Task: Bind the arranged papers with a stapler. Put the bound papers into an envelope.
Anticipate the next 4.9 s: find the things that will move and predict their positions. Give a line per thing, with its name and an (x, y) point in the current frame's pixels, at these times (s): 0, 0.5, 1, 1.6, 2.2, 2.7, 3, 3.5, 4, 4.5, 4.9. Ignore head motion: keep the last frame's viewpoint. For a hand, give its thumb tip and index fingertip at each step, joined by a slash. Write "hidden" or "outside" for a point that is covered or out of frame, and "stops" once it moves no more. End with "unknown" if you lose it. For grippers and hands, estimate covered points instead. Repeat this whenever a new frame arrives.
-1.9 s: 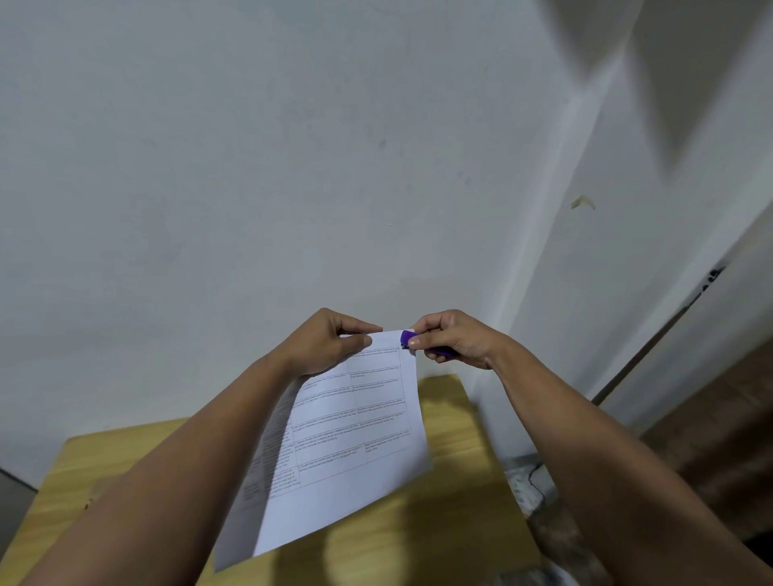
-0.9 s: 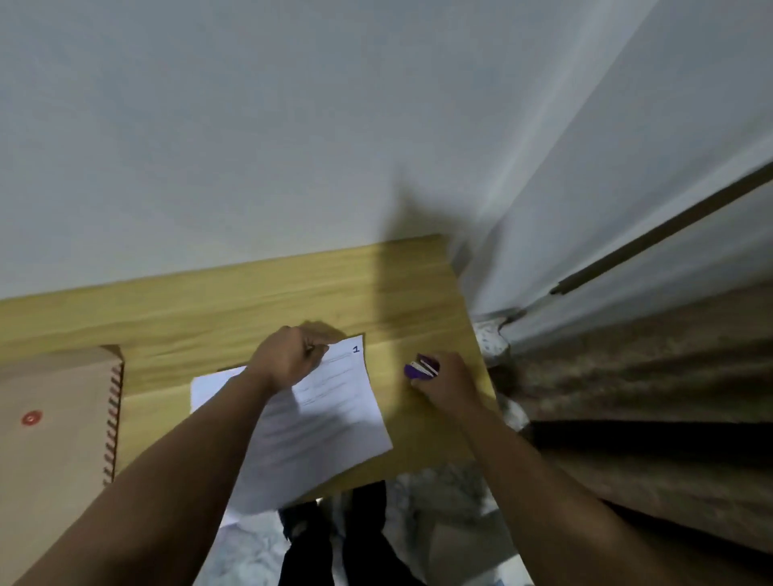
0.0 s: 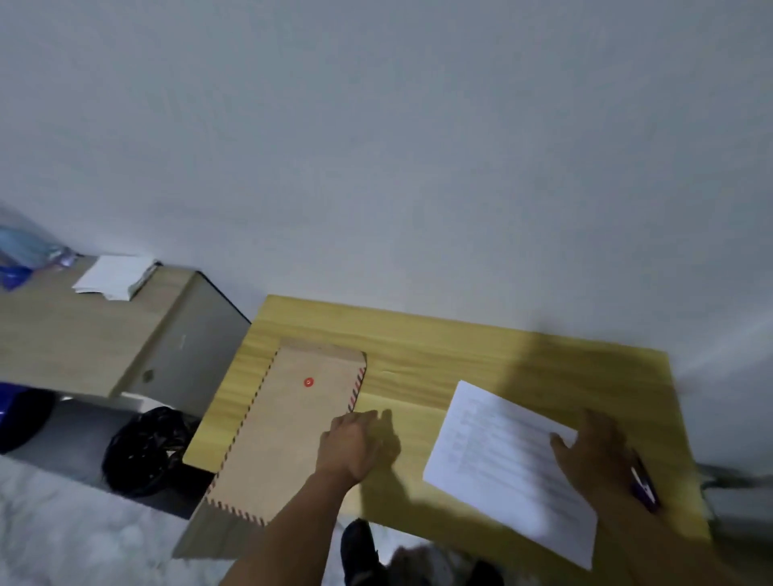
brown string-tie envelope with striped border: (287, 431) (296, 435) (302, 433) (301, 364) (349, 360) (369, 395) (369, 404) (357, 409) (341, 413) (335, 410) (333, 412)
left hand: (380, 444)/(374, 413) (297, 389)/(296, 356) (303, 379)/(306, 353) (345, 314)/(335, 327) (391, 313)/(379, 317) (396, 342)/(382, 328) (399, 370)/(396, 362) (391, 383)/(391, 371) (381, 388)/(384, 384) (389, 393)/(398, 383) (389, 402)/(393, 386)
right hand: (552, 443)/(583, 422) (364, 362)/(372, 349) (349, 348)/(351, 352) (358, 314)/(358, 321) (401, 309)/(401, 319) (406, 333)/(410, 339) (414, 348)/(421, 354) (415, 377)/(410, 351) (437, 384)/(448, 371) (536, 482)/(616, 488) (523, 493)/(607, 482)

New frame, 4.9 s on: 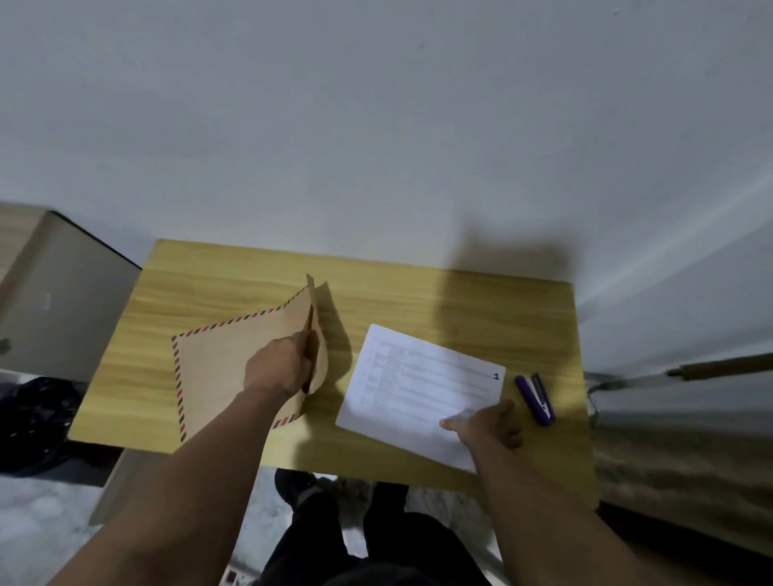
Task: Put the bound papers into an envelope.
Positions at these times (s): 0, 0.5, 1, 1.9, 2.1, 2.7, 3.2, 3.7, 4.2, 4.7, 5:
stack of printed white papers: (422, 398) (422, 396) (399, 364) (337, 293) (330, 294) (324, 287) (336, 283) (347, 277) (344, 278) (347, 255) (338, 274)
brown string-tie envelope with striped border: (244, 369) (240, 373) (229, 379) (222, 386) (215, 389) (212, 376) (251, 344) (275, 321) (280, 312) (296, 299) (291, 314)
left hand: (303, 353)/(308, 336) (295, 358)/(301, 343) (293, 359)/(297, 347) (289, 358)/(294, 347) (287, 361)/(286, 340) (283, 352)/(281, 351) (313, 302)/(311, 319) (332, 293)/(326, 311) (331, 290)/(323, 304) (333, 289)/(338, 285) (327, 294)/(336, 280)
right hand: (439, 424)/(513, 405) (440, 426)/(504, 410) (465, 377)/(472, 345) (403, 249)/(380, 203) (396, 254)/(376, 206) (395, 258)/(377, 208) (379, 277)/(369, 222) (366, 290)/(375, 236) (360, 276)/(361, 262) (360, 285)/(343, 279) (348, 299)/(341, 267)

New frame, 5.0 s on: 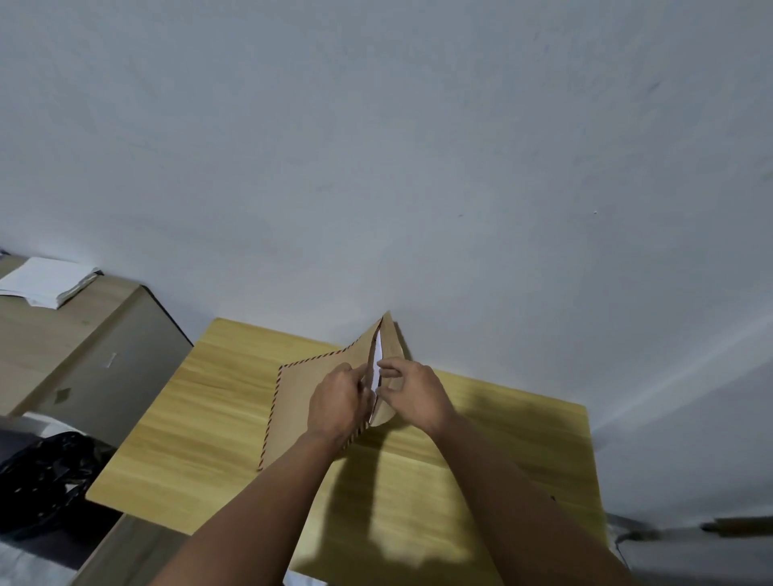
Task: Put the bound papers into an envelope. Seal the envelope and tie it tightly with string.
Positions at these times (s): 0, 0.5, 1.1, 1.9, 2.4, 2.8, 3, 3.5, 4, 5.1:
brown string-tie envelope with striped border: (329, 399) (320, 393) (347, 442) (321, 460) (322, 461) (323, 458) (323, 455) (319, 450) (322, 455) (319, 463)
left hand: (362, 385)/(371, 374) (354, 382)/(364, 374) (305, 379)/(308, 365) (326, 405)/(337, 385) stops
right hand: (381, 391)/(378, 363) (395, 373)/(388, 363) (380, 355)/(367, 359) (359, 404)/(362, 406) (356, 418)/(355, 421) (356, 409)/(360, 410) (353, 397)/(358, 400) (336, 396)/(345, 398) (352, 421)/(348, 414) (347, 418)/(343, 415)

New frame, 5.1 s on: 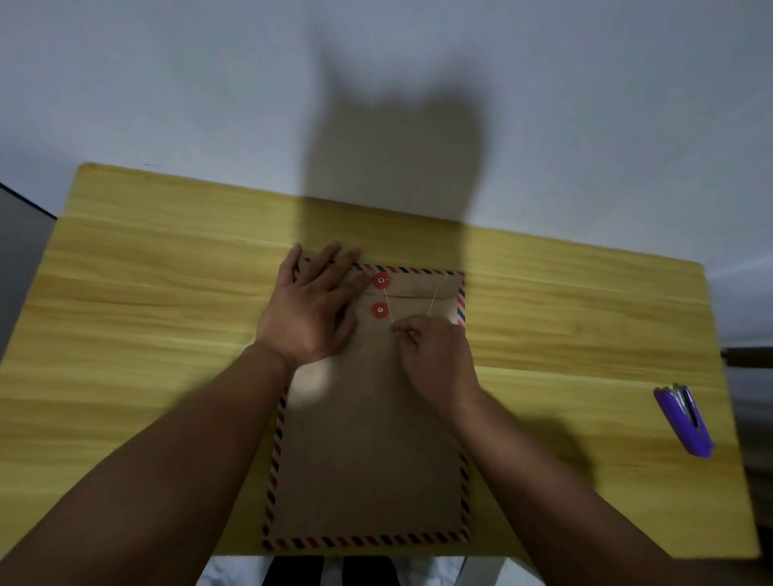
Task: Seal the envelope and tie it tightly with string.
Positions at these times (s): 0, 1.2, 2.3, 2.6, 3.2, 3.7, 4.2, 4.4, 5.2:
left hand: (354, 306)/(363, 270) (340, 302)/(358, 275) (349, 300)/(363, 271) (348, 299)/(363, 271) (339, 299)/(359, 266) stops
right hand: (406, 328)/(393, 321) (416, 271)/(418, 277) (414, 316)/(416, 327) (416, 346)/(416, 351) (369, 293)/(368, 294) (404, 258)/(404, 264) (392, 305)/(395, 311) (421, 323)/(412, 320) (393, 346)/(392, 344)

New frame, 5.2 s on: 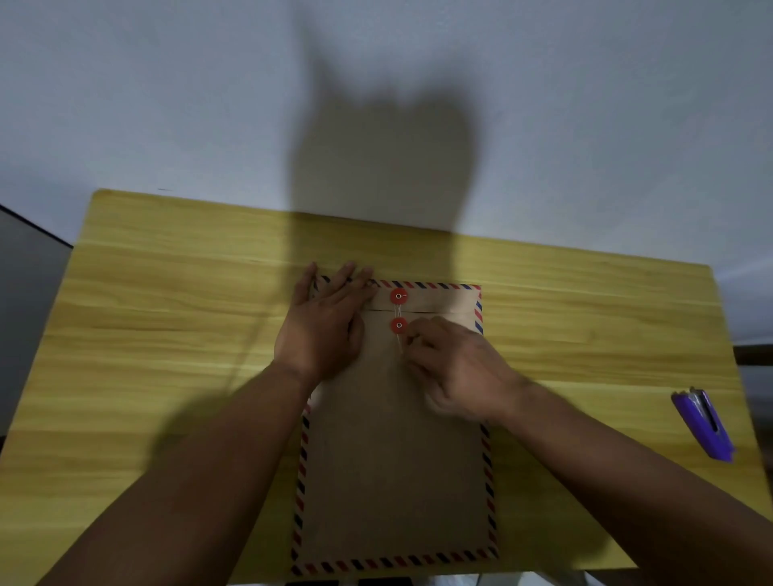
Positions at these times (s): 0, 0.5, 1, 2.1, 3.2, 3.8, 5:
brown string-tie envelope with striped border: (396, 419) (396, 419) (396, 418) (397, 419) (397, 416) (397, 421) (442, 399)
left hand: (355, 311)/(370, 284) (354, 311)/(369, 285) (353, 313)/(369, 285) (353, 312)/(370, 286) (354, 316)/(370, 286) (363, 316)/(373, 285) (381, 296)/(368, 290)
right hand: (414, 362)/(413, 360) (444, 328)/(436, 330) (429, 279)/(424, 286) (437, 351)/(425, 346) (384, 299)/(391, 297) (442, 305)/(457, 289) (511, 319)/(501, 296)

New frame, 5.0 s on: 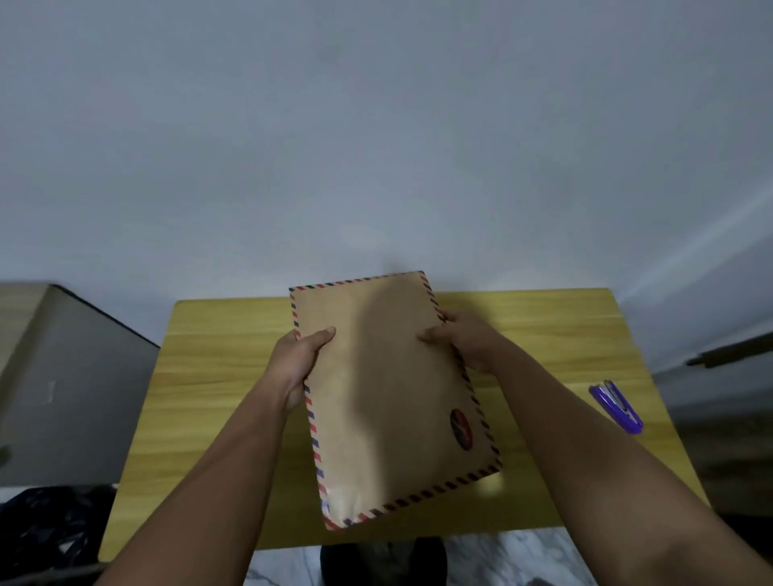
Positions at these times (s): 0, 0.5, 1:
brown string-tie envelope with striped border: (384, 393) (401, 411) (397, 406)
left hand: (336, 333)/(333, 332) (383, 393)/(359, 354) (376, 397)/(355, 359)
right hand: (416, 336)/(420, 326) (406, 391)/(429, 357) (399, 389)/(420, 356)

